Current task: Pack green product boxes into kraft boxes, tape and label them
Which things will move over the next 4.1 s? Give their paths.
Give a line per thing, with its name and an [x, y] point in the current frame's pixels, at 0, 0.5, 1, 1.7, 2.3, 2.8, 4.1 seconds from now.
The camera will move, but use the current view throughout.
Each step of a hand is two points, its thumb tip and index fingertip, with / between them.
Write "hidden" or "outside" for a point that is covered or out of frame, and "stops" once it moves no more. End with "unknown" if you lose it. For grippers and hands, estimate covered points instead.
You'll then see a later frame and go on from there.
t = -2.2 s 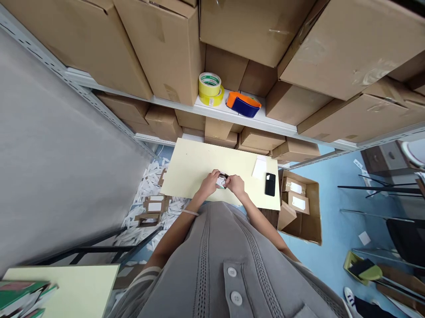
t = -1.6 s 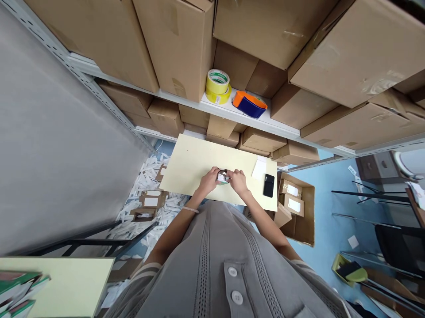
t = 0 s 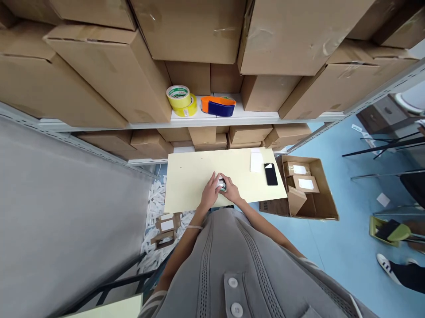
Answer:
green and white product box: [222, 185] [219, 183] [187, 164] [182, 163] stops
left hand: [220, 187]/[219, 175] [220, 184]/[217, 172] [185, 164]/[181, 155] [169, 169]/[162, 159] outside outside unknown
right hand: [220, 191]/[220, 175] [220, 187]/[219, 175] [188, 168]/[182, 157] [187, 166]/[192, 148] [190, 207]/[186, 189] outside/[160, 292] outside

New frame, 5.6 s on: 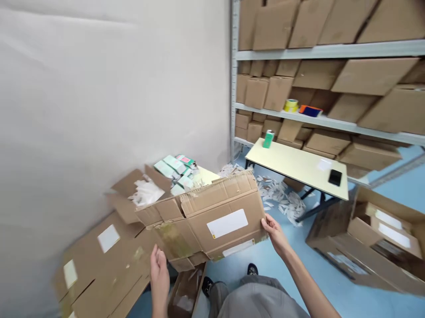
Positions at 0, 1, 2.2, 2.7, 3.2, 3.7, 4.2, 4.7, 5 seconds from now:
kraft cardboard box: [206, 221] [289, 160] [297, 145] [299, 144] [303, 143] [302, 142] stops
left hand: [159, 252]/[156, 246] [260, 158]/[255, 158] [273, 143]/[271, 144] [278, 143]/[279, 139] [284, 139]/[284, 140] [286, 143]/[286, 140] [285, 142]/[285, 141] [286, 138]/[284, 139] [284, 141]/[282, 138]
right hand: [262, 220]/[255, 216] [331, 177]/[330, 181] [324, 146]/[327, 148] [320, 148]/[323, 149] [319, 153]/[322, 154] [314, 151]/[326, 148] [311, 150]/[316, 150] [313, 148]/[323, 150] [314, 147]/[325, 148]

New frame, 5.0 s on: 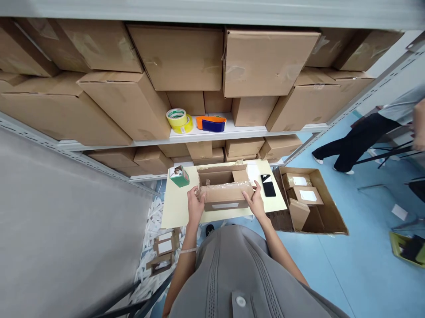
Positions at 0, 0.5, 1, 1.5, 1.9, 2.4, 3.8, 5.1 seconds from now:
left hand: [203, 195]/[198, 188] [204, 199]/[198, 191] [204, 203]/[199, 191] [204, 207]/[203, 195] [206, 200]/[202, 190] [208, 194]/[201, 184] stops
right hand: [245, 193]/[255, 182] [241, 195]/[249, 186] [241, 198]/[248, 188] [239, 204]/[248, 193] [238, 201]/[247, 192] [237, 200]/[246, 189] [243, 196]/[248, 186] [232, 194]/[231, 185]

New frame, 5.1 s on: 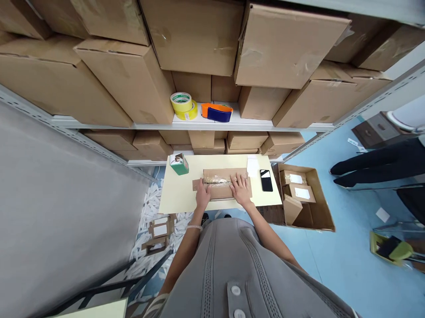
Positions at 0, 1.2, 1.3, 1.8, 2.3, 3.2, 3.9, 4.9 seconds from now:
orange and blue tape dispenser: [217, 112] [217, 112] [217, 112] [213, 113] [241, 173] [240, 179] [226, 178] [224, 179]
left hand: [210, 185]/[202, 178] [223, 188]/[220, 177] unknown
right hand: [231, 185]/[231, 176] [227, 143]/[228, 131] [225, 132]/[225, 120] [221, 117]/[220, 115] [252, 162]/[253, 173] [250, 170]/[253, 179] [234, 168]/[240, 177] [232, 169]/[237, 179]

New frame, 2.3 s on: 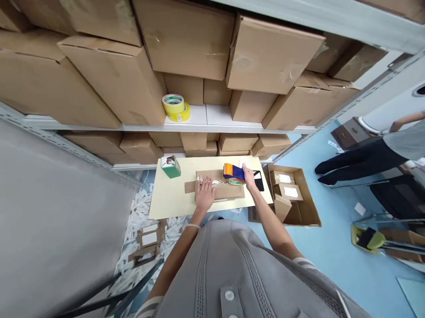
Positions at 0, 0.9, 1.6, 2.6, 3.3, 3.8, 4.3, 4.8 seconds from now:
orange and blue tape dispenser: [234, 173] [233, 179] [220, 178] [217, 179] [219, 178] [222, 179] stops
left hand: [215, 188]/[212, 178] [224, 176]/[224, 176] [198, 178]/[196, 181] [202, 177]/[201, 172] [208, 181]/[208, 169] [208, 181]/[210, 169] [202, 179]/[206, 170] [245, 202]/[245, 193]
right hand: [244, 162]/[245, 172] [243, 170]/[246, 179] [227, 168]/[233, 178] [226, 169]/[231, 179] [222, 166]/[229, 177] [227, 169]/[231, 179] [229, 167]/[232, 173] unknown

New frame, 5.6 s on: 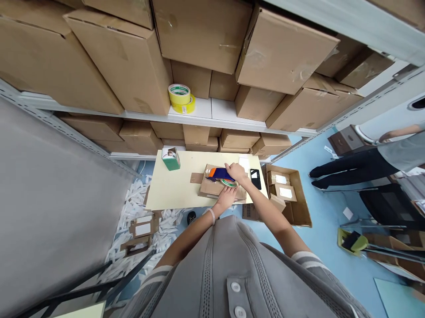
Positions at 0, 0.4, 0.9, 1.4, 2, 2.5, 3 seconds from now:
orange and blue tape dispenser: [222, 175] [220, 177] [223, 181] [229, 182] [269, 188] [261, 186] [256, 206]
left hand: [237, 199]/[239, 187] [203, 177]/[206, 173] [210, 170]/[210, 167] stops
right hand: [225, 164]/[230, 170] [225, 168]/[229, 176] [219, 179]/[230, 183] [226, 181]/[230, 185] [266, 191]/[273, 192] [254, 185]/[262, 188] [249, 198]/[255, 202]

